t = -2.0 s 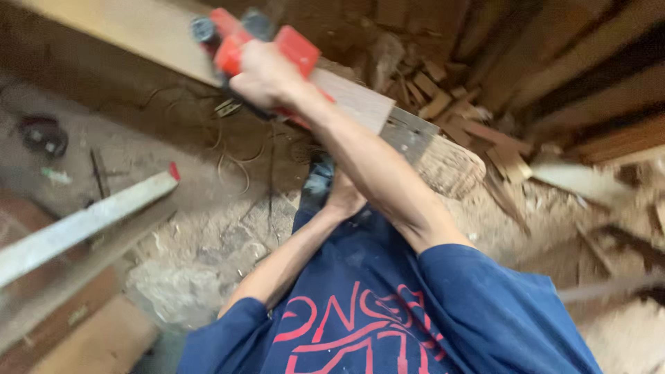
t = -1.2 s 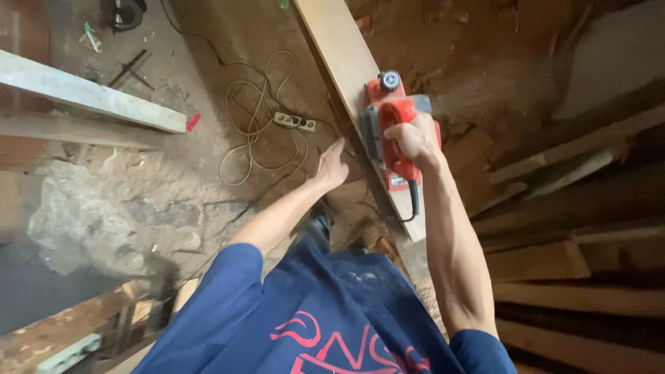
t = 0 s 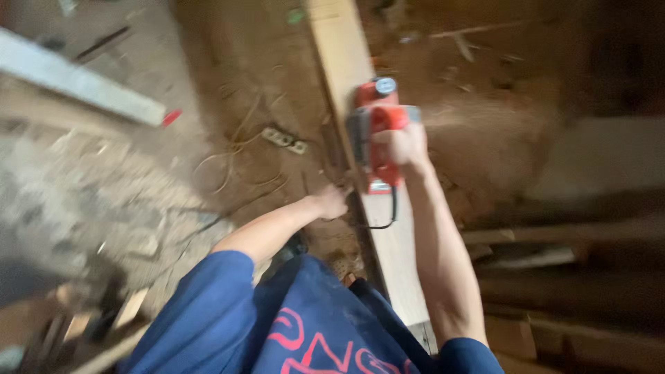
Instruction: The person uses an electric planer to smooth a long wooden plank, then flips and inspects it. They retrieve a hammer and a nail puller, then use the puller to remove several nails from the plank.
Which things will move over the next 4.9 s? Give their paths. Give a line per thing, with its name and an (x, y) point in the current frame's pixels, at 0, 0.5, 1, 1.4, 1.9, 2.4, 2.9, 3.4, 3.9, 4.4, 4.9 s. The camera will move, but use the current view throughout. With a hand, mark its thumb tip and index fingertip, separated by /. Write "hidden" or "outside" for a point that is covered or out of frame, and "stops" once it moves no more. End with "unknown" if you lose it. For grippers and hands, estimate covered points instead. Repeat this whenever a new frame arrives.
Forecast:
red electric planer: (382, 135) (371, 96) (362, 63) (358, 46) (346, 5) outside outside outside outside outside outside
left hand: (343, 207)/(349, 185) (335, 159)/(337, 147) (322, 112)/(325, 83) (313, 113)/(324, 99) (309, 111)/(323, 106) (311, 73)/(322, 66) outside/(315, 2) outside outside outside outside
right hand: (379, 138)/(378, 122) (372, 93)/(367, 80) (361, 64)/(361, 62) (353, 38)/(359, 34) outside outside outside outside outside outside outside

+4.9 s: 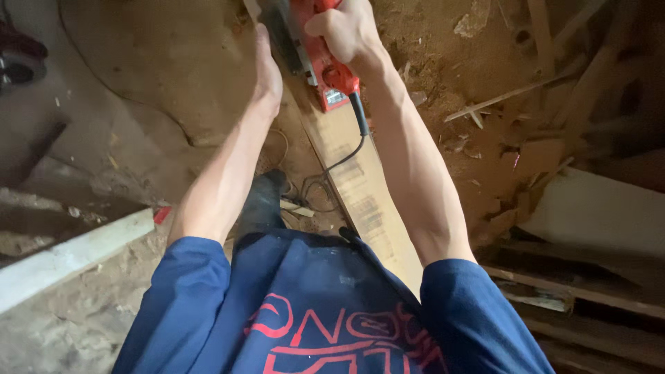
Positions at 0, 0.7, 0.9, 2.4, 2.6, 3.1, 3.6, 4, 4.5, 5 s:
red electric planer: (315, 36) outside outside outside outside outside outside outside outside outside
left hand: (259, 34)/(263, 30) outside outside outside outside outside (44, 36)/(59, 46) outside/(47, 7) (104, 2)/(121, 17) (115, 15)/(125, 27)
right hand: (313, 33)/(313, 21) outside outside outside outside outside outside outside outside outside

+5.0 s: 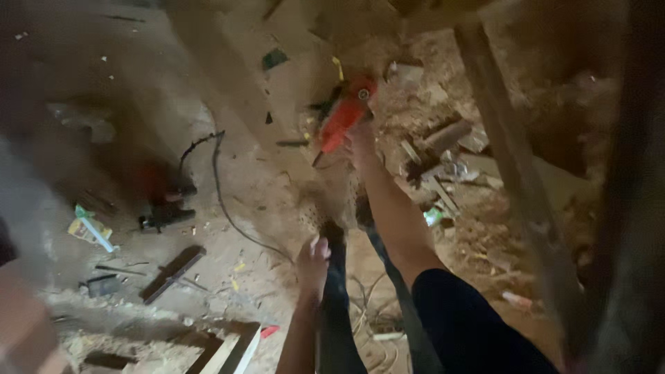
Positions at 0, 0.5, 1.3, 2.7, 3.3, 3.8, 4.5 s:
red electric planer: (345, 114) (543, 306) (543, 306) (543, 306) hidden hidden hidden
left hand: (323, 243)/(320, 237) outside outside outside unknown
right hand: (344, 130)/(351, 124) (504, 347)/(506, 319) outside outside unknown

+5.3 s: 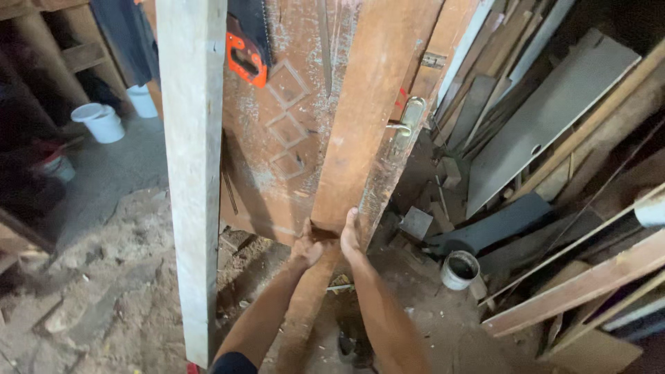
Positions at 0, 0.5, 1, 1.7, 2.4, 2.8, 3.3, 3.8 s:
long tan wooden plank: (345, 177) (273, 173) (273, 173) (273, 173) (273, 173) hidden hidden hidden
long grey-white weathered plank: (192, 145) (196, 174) (190, 155) (56, 245) outside outside outside outside
left hand: (329, 241)/(321, 220) (228, 217)/(219, 200) (214, 211)/(177, 187) (79, 259)/(31, 251) outside outside unknown
right hand: (355, 210)/(357, 207) (239, 190)/(261, 174) (176, 170)/(206, 153) (91, 216)/(89, 215) outside outside outside outside

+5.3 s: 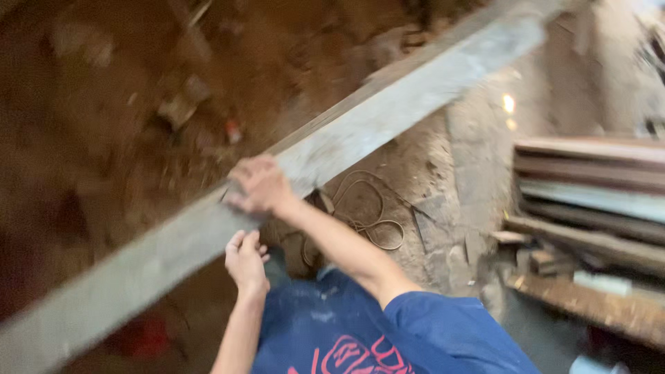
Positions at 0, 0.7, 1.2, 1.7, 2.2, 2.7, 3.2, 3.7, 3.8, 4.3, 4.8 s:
long grey-white weathered plank: (255, 197) (323, 145) (363, 128) (393, 102) (427, 80) (449, 77) (459, 115) (486, 106) (492, 90) (491, 57) (496, 52)
left hand: (253, 231)/(251, 231) (307, 179)/(290, 158) (395, 121)/(387, 101) (468, 64)/(450, 39) (469, 61)/(447, 41) (510, 45)/(482, 61) (505, 86)/(488, 96) (523, 88)/(507, 95) (533, 68)/(512, 78) (555, 5)/(552, 33) (551, 7)/(542, 39)
right hand: (229, 197)/(234, 170) (324, 159)/(341, 132) (411, 104)/(421, 81) (484, 77)/(480, 50) (517, 52)/(502, 14) (511, 34)/(492, 10) (523, 65)/(501, 59) (550, 58)/(538, 49) (549, 43)/(537, 35) (533, 12)/(519, 18) (540, 10)/(524, 19)

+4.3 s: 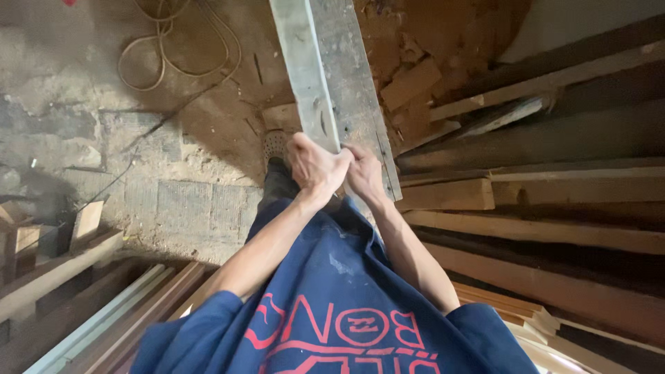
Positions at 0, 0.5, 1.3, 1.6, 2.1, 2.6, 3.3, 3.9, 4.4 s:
long grey-white weathered plank: (293, 21) (298, 31) outside outside hidden outside (338, 50) (341, 59) (336, 47)
left hand: (343, 154)/(308, 143) (342, 151)/(305, 140) (358, 151)/(364, 128) (324, 99)/outside unknown
right hand: (346, 153)/(345, 145) (345, 160)/(342, 153) (398, 174)/(402, 147) (480, 156)/(485, 114) outside (430, 137)/(391, 153) (380, 160)/(388, 153) (381, 161)/(388, 154) (340, 174)/(372, 120)

